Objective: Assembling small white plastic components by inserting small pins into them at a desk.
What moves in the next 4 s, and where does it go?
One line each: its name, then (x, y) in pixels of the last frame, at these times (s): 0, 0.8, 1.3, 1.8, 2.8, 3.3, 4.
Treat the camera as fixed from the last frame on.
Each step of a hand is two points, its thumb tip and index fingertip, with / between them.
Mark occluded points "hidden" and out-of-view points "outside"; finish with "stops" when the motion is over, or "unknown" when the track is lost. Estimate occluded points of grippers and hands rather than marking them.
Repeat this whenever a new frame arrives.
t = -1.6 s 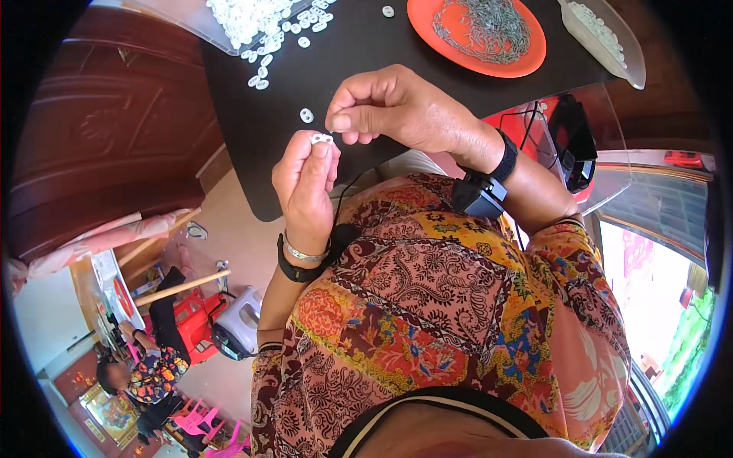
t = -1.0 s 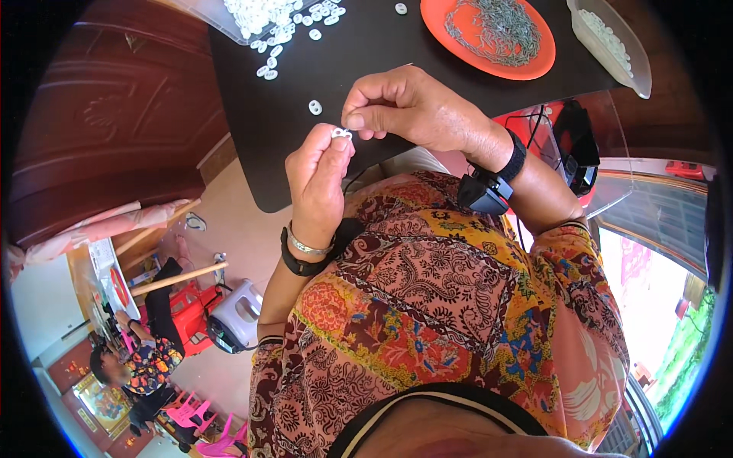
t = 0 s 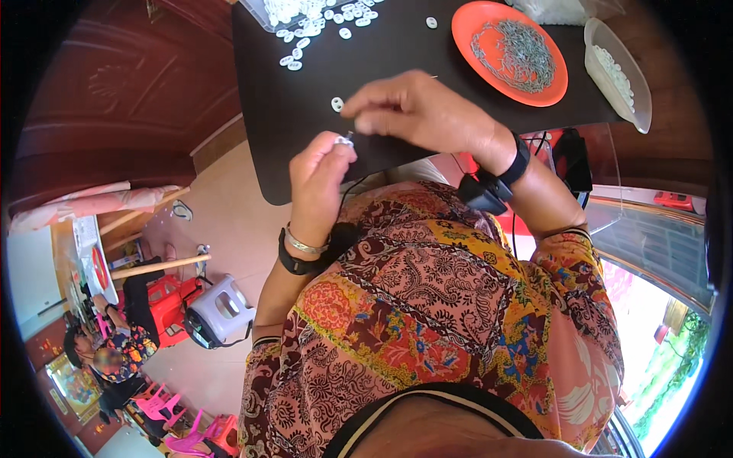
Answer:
white plastic two-hole insert: (345, 142) (314, 139) (318, 136) (321, 139) (331, 139) (344, 131) (346, 151)
small metal spring pin: (348, 134) (318, 130) (322, 128) (323, 133) hidden hidden hidden
white oval plastic shell: (337, 104) (333, 109) (330, 113) (327, 121) (333, 128) (344, 124) (346, 147)
left hand: (342, 144)/(348, 160) (313, 139)/(323, 155) (316, 137)/(328, 151) (320, 142)/(329, 153) (318, 129)/(340, 141) (324, 124)/(346, 137) (324, 137)/(345, 155)
right hand: (365, 119)/(357, 112) (331, 100)/(327, 104) (339, 107)/(329, 107) (339, 116)/(327, 114) (343, 141)/(331, 122) (348, 141)/(340, 114) (350, 162)/(341, 139)

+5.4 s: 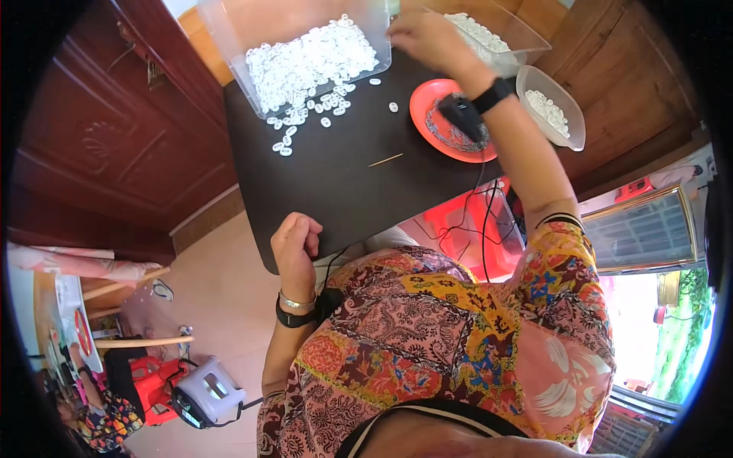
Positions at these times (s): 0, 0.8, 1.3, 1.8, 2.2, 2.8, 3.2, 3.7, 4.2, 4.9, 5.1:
white plastic two-hole insert: hidden hidden hidden (341, 165) (350, 190) (354, 206) (348, 210) (339, 206) stops
left hand: (300, 217)/(315, 231) (312, 222)/(324, 234) (312, 223)/(324, 233) (320, 206)/(331, 213) (345, 192)/(353, 204) (352, 208)/(354, 219) (340, 209)/(351, 217) (336, 206)/(344, 216) (340, 213)/(345, 227) (330, 211)/(336, 221) (330, 212)/(336, 221)
right hand: (397, 37)/(391, 31) (359, 110)/(349, 110) (353, 131)/(350, 127) (347, 158)/(347, 155) (359, 183)/(357, 181) (366, 207)/(366, 202) (358, 208)/(360, 204) (354, 211)/(347, 199) (358, 221)/(349, 210) (436, 104)/(435, 102) (430, 104)/(430, 100)

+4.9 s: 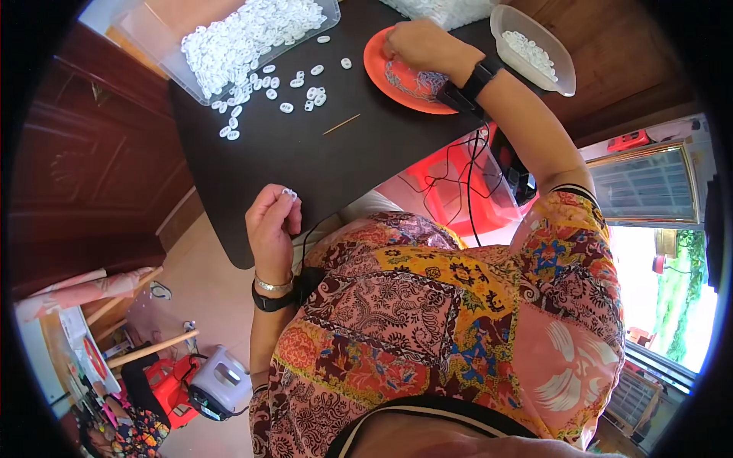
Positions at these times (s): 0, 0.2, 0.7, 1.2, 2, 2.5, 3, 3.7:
white plastic two-hole insert: (290, 194) (292, 191) (287, 190) (286, 189) (276, 207) (281, 201) (283, 201) (290, 205)
small metal spring pin: hidden hidden hidden hidden (286, 187) (282, 196) (284, 196) (287, 202)
left hand: (285, 193)/(294, 203) (286, 194)/(294, 203) (285, 191)/(294, 200) (283, 190)/(293, 197) (274, 210)/(279, 222) (281, 208)/(284, 217) (282, 206)/(286, 217) (289, 208)/(291, 218)
right hand: (397, 53)/(395, 50) (390, 54)/(389, 49) (410, 53)/(415, 44) (414, 43)/(411, 40) (287, 177)/(290, 186) (281, 187)/(289, 195) (283, 187)/(291, 195) (290, 196)/(299, 194)

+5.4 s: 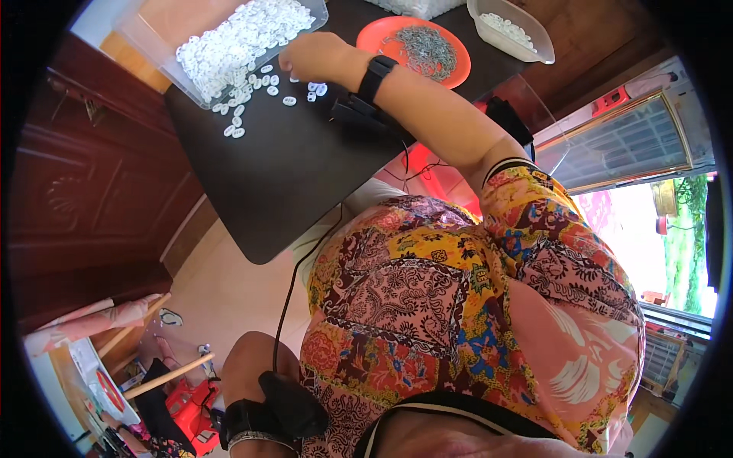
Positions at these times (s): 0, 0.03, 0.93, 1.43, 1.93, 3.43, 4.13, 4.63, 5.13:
white plastic two-hole insert: hidden hidden (270, 173) (278, 158) (303, 160) (316, 167) (323, 179) (325, 184) (307, 202)
small metal spring pin: hidden hidden (266, 164) (275, 149) (306, 151) hidden hidden hidden hidden
white oval plastic shell: (294, 79) (293, 79) (293, 133) (306, 137) (316, 130) (320, 153) (326, 167) (330, 175) (308, 196)
right hand: (291, 71)/(290, 69) (293, 73)/(292, 71) (299, 125)/(292, 126) (316, 137)/(306, 136) (326, 134)/(311, 129) (319, 175)/(311, 150) (329, 188)/(317, 166) (328, 191)/(320, 173) (308, 208)/(300, 192)

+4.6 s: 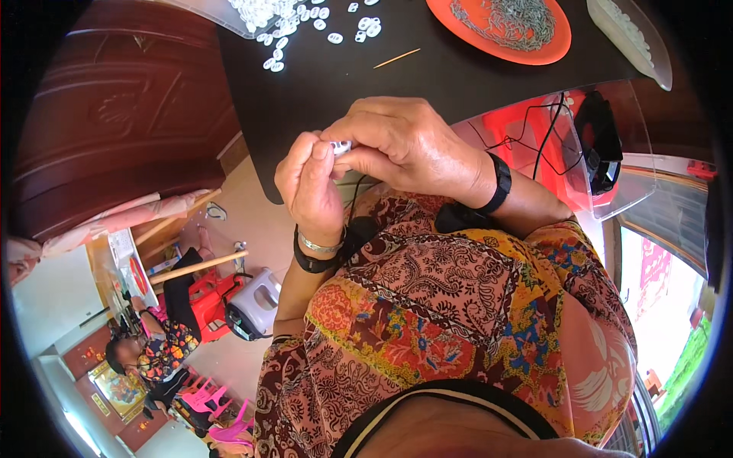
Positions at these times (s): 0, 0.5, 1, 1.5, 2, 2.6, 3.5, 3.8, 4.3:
white plastic two-hole insert: (340, 150) (324, 161) (322, 151) (326, 157) (318, 147) (324, 154) (343, 137) hidden hidden
white oval plastic shell: (340, 145) (324, 159) (321, 145) (326, 155) (317, 142) (322, 150) (343, 136) hidden hidden
left hand: (318, 144)/(330, 164) (304, 156)/(321, 172) (304, 146)/(322, 156) (308, 156)/(323, 167) (298, 146)/(318, 151) (300, 154)/(324, 158) (320, 143)/(339, 157) (301, 144)/(323, 154) (305, 134)/(320, 143)
right hand: (341, 160)/(332, 140) (323, 169)/(315, 152) (323, 163)/(305, 136) (327, 167)/(318, 149) (322, 168)/(306, 135) (333, 162)/(321, 142) (356, 135)/(348, 120) unknown

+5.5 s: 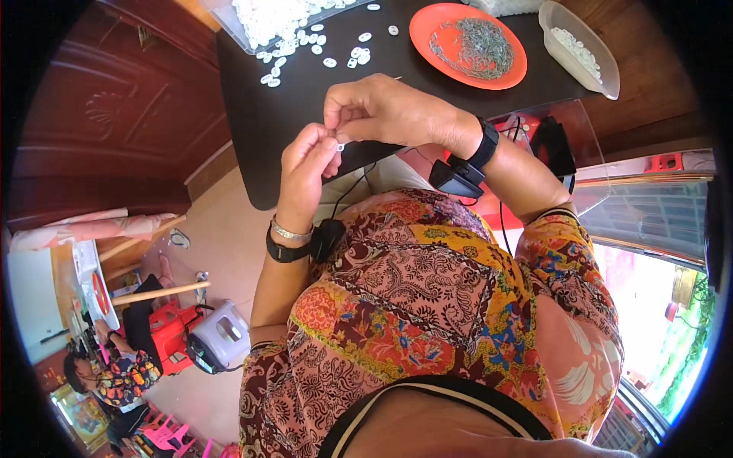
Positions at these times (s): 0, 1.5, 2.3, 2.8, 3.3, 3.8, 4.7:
white plastic two-hole insert: (339, 145) (305, 149) (309, 148) (306, 147) (323, 149) (327, 153) (327, 158)
small metal spring pin: hidden hidden hidden hidden (338, 128) (329, 148) (325, 156)
left hand: (330, 138)/(336, 147) (305, 149)/(312, 156) (308, 150)/(316, 156) (302, 148)/(311, 152) (318, 153)/(319, 165) (320, 159)/(320, 169) (323, 162)/(325, 170)
right hand: (343, 140)/(341, 130) (454, 30)/(451, 25) (448, 27)/(451, 24) (453, 17)/(452, 18) (346, 118)/(341, 126) (335, 138)/(330, 147) (331, 151)/(332, 156)

